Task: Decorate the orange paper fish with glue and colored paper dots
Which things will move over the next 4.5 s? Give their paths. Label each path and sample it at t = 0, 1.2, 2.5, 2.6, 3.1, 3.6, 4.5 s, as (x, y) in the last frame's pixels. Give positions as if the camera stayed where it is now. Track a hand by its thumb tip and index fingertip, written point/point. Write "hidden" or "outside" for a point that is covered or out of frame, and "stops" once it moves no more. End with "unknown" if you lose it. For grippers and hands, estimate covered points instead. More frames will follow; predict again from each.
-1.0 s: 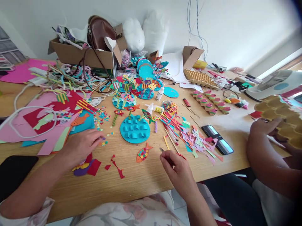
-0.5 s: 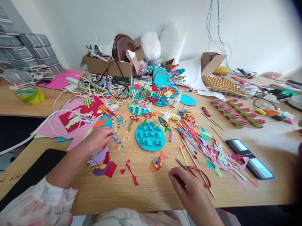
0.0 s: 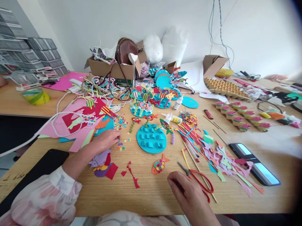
left hand: (116, 139)/(118, 141) (124, 140)/(121, 138) (129, 147)/(130, 150) (127, 144)/(126, 147) (115, 136)/(115, 139) (113, 137)/(114, 139) (113, 139)/(114, 141)
right hand: (171, 180)/(168, 184) (154, 166)/(152, 171) (141, 148)/(138, 150) (149, 144)/(147, 146) (161, 157)/(159, 161) (160, 163)/(159, 168) (160, 166)/(158, 171)

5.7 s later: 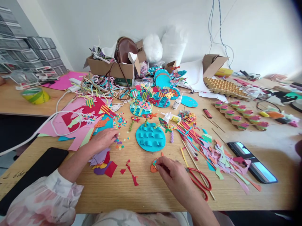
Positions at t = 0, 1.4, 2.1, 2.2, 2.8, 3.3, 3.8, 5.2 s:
left hand: (114, 138)/(116, 140) (116, 134)/(116, 137) (116, 134)/(116, 137) (115, 134)/(116, 136) (115, 137)/(115, 140) (113, 137)/(115, 138) (112, 135)/(114, 138) (112, 135)/(113, 135)

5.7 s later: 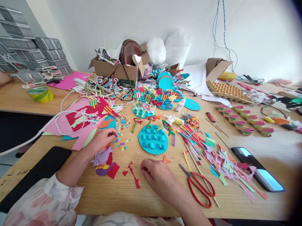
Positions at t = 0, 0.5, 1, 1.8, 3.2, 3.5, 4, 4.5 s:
left hand: (116, 136)/(117, 137) (117, 136)/(116, 136) (121, 138)/(120, 138) (145, 150)/(146, 149) (150, 177)/(156, 179) stops
right hand: (145, 170)/(142, 174) (146, 171)/(144, 174) (149, 163)/(145, 167) (150, 153)/(146, 156) (168, 163)/(165, 164) stops

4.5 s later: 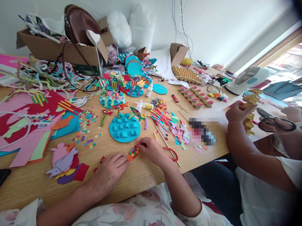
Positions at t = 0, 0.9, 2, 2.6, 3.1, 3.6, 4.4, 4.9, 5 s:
left hand: (124, 165)/(130, 164) (125, 166)/(131, 165) (133, 150)/(138, 149) (132, 158)/(137, 155) (127, 165)/(132, 164) stops

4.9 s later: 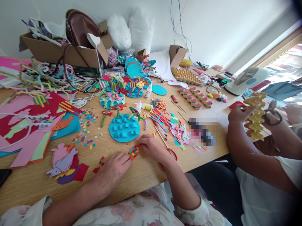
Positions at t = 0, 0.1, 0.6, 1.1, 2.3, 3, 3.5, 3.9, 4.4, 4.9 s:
orange paper fish with colored dots: (134, 151) (134, 151) (134, 151) (134, 151) (133, 151) (132, 150) (133, 148) (136, 145) (117, 148) (109, 147)
left hand: (126, 165)/(131, 164) (126, 165)/(131, 164) (126, 165)/(131, 164) (126, 164)/(131, 165) (121, 164)/(127, 155) (121, 155)/(129, 148) (124, 147)/(131, 140) (123, 140)/(127, 139) (114, 141)/(115, 143) (107, 142)/(109, 141)
right hand: (142, 145)/(135, 148) (142, 145)/(135, 148) (143, 143)/(137, 146) (142, 144)/(137, 148) (141, 143)/(139, 144) (141, 144)/(139, 145) (146, 146)/(143, 148) (145, 146)/(140, 148) (131, 147)/(130, 149) (123, 145)/(122, 143)

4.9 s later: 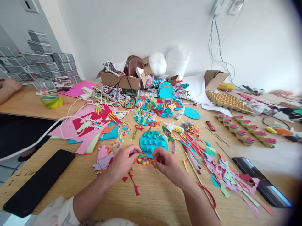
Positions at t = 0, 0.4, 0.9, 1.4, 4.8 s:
orange paper fish with colored dots: (144, 160) (143, 154) (144, 154) (145, 153) hidden
left hand: (140, 155)/(142, 154) (137, 150)/(141, 150) (137, 147)/(139, 147) (136, 148)/(139, 150) unknown
right hand: (154, 162)/(153, 160) (150, 159)/(148, 157) (152, 153)/(151, 158) (153, 153)/(151, 159) unknown

